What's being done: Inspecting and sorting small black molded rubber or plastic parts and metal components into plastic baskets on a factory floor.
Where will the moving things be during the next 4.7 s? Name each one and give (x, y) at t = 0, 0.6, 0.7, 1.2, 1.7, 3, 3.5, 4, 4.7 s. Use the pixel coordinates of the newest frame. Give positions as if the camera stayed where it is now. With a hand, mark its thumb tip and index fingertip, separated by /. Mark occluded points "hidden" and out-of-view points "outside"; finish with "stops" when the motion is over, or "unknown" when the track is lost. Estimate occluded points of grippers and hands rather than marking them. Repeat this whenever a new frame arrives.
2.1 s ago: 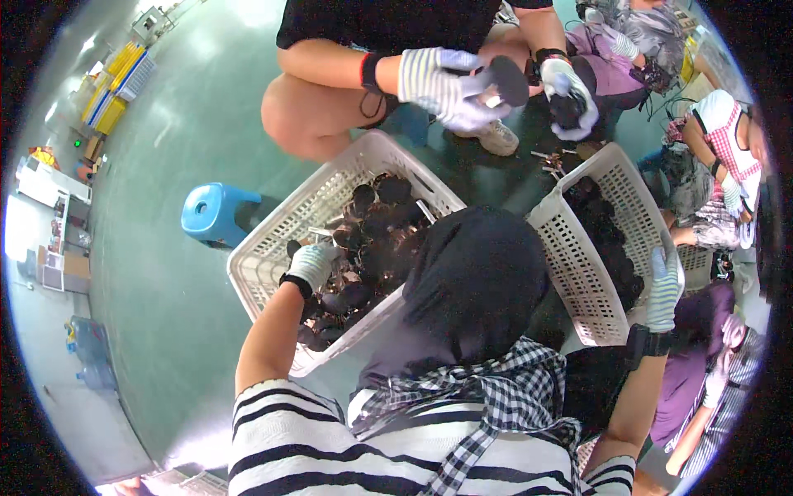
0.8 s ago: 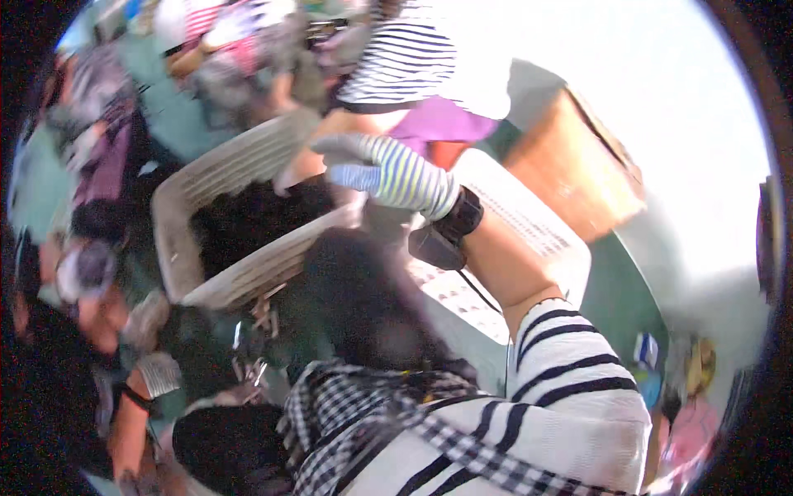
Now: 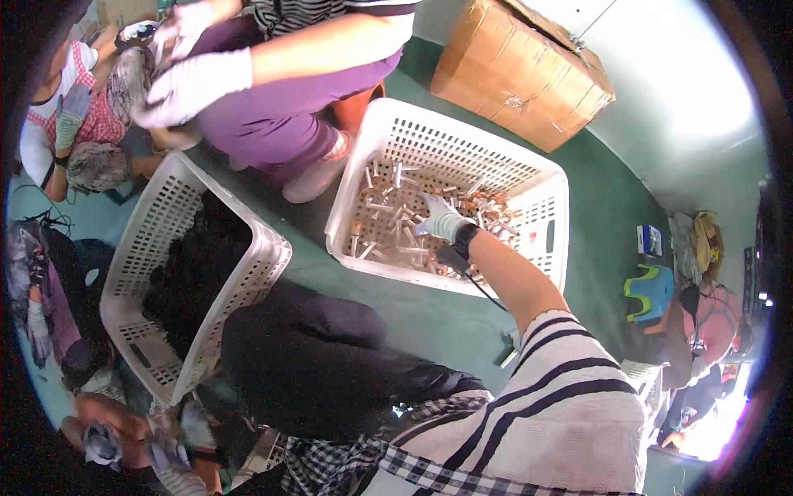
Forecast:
handful of small metal parts: hidden hidden hidden (409, 217) (423, 219) (238, 366) (240, 384) stops
left hand: (144, 448)/(139, 434) (102, 400)/(116, 417) (100, 399)/(114, 414) (95, 400)/(108, 400) (103, 435)/(113, 422) outside outside/(138, 489) (152, 494)/(142, 478) (156, 488)/(150, 479)
right hand: (415, 234)/(421, 195) (397, 233)/(397, 209) (400, 231)/(399, 210) (401, 230)/(404, 213) (419, 235)/(420, 226) (196, 438)/(198, 420) (228, 445)/(196, 426) (225, 354)/(214, 327) (222, 375)/(211, 345)

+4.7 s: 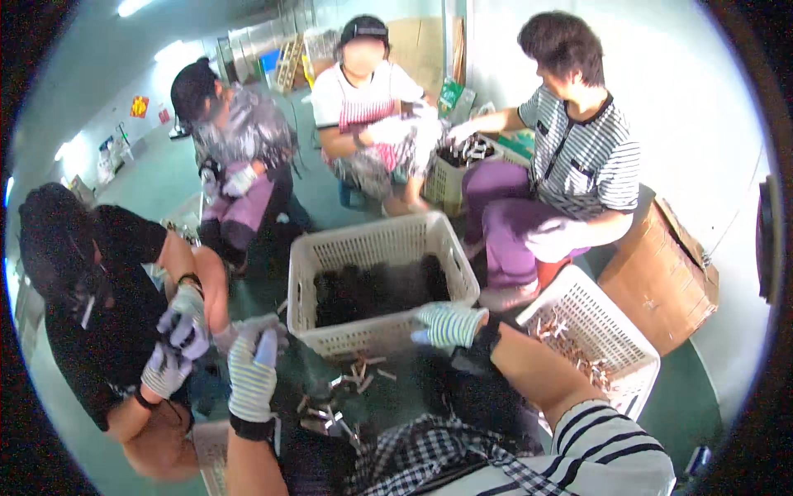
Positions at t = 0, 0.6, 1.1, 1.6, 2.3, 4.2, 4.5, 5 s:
left hand: (272, 331)/(279, 323) (293, 344)/(299, 329) (291, 347)/(297, 332) (296, 346)/(303, 330) (300, 346)/(306, 328) (293, 346)/(299, 332) (298, 333)/(306, 321) (294, 337)/(298, 322)
right hand: (415, 337)/(415, 320) (399, 339)/(399, 324) (389, 346)/(386, 329) (383, 349)/(377, 331) (383, 322)/(375, 308) (366, 306)/(357, 292) (368, 371)/(352, 361) (442, 236)/(439, 229)

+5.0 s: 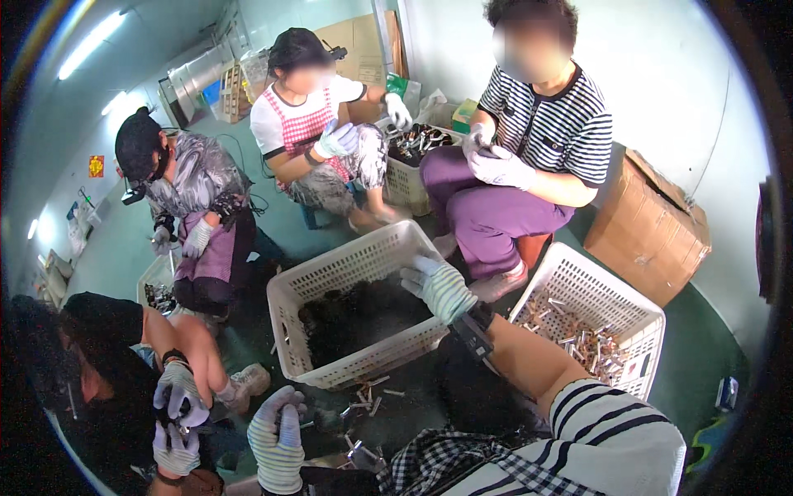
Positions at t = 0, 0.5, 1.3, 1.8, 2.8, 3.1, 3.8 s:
left hand: (288, 407)/(288, 391) (291, 399)/(293, 383) (290, 409)/(292, 394) (291, 406)/(293, 390) (291, 413)/(294, 400) (295, 406)/(296, 392) (224, 368)/(220, 350)
right hand: (416, 258)/(411, 249) (408, 258)/(404, 246) (384, 274)/(389, 257) (367, 348)/(361, 339) (374, 320)/(367, 299) (372, 323)/(364, 301) (365, 274)/(366, 252)

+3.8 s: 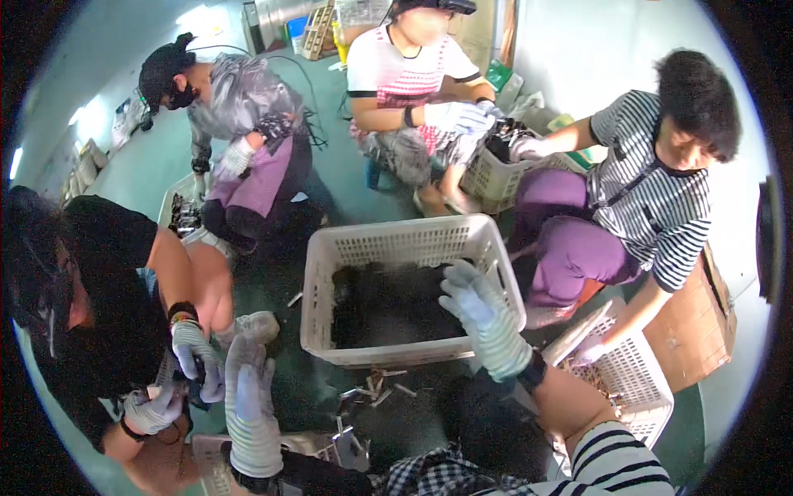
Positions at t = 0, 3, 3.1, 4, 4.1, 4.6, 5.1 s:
handful of small metal parts: hidden hidden hidden hidden hidden (577, 404) (608, 390)
left hand: (244, 365)/(242, 334) (291, 392)/(290, 383) (267, 364)/(276, 361) (237, 299)/(265, 313) (240, 298)/(268, 311) (244, 296)/(268, 298) (281, 383)/(285, 369)
right hand: (457, 294)/(458, 263) (575, 423)/(579, 421) (575, 417)/(586, 408) (564, 409)/(557, 400) (565, 412)/(557, 404) (570, 420)/(568, 413) (610, 382)/(608, 389)

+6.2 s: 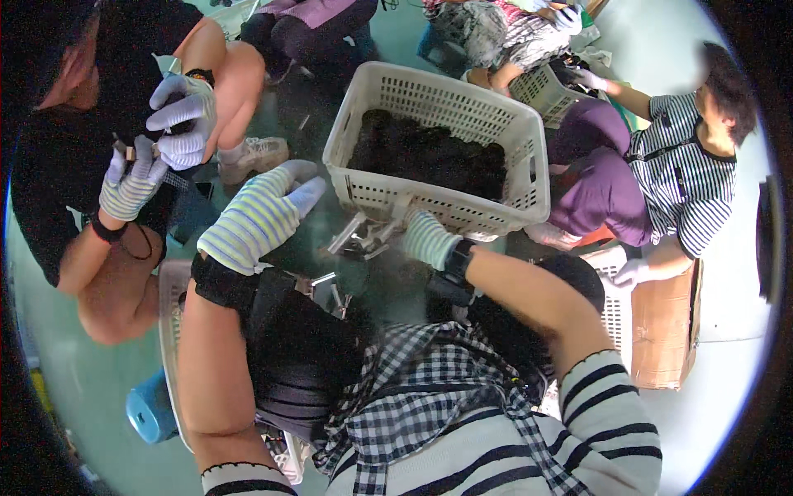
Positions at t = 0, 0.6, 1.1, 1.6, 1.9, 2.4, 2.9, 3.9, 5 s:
handful of small metal parts: (368, 236) (345, 247) stops
slim silver metal piece: hidden (408, 288) (408, 288) (408, 288) (402, 265) (373, 279) stops
left hand: (319, 189)/(318, 176) (331, 186)/(332, 171) (350, 183)/(343, 167) (347, 181)/(342, 164) (380, 170)/(375, 153) (329, 178)/(331, 158) (326, 186)/(331, 177) (356, 177)/(344, 164) (308, 184)/(310, 185)
right hand: (382, 232)/(387, 213) (431, 285)/(450, 265) (416, 279)/(417, 266) (419, 314)/(422, 306) (403, 268)/(395, 261) (389, 266)/(395, 268) (499, 218)/(493, 196) (517, 224)/(512, 212) (521, 212)/(513, 202)

